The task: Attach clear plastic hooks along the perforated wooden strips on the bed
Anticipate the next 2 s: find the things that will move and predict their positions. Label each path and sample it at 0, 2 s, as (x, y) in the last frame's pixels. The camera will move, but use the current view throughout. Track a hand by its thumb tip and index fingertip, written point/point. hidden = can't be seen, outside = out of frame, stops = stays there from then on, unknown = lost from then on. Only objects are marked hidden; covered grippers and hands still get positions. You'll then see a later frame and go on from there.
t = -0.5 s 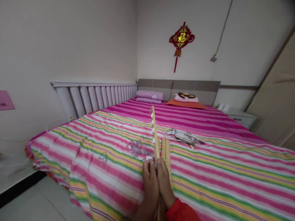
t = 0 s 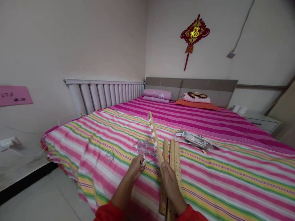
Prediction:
wooden strip for white hooks: (156, 142) (149, 153)
right hand: (162, 163)/(159, 156) (160, 185)/(158, 172)

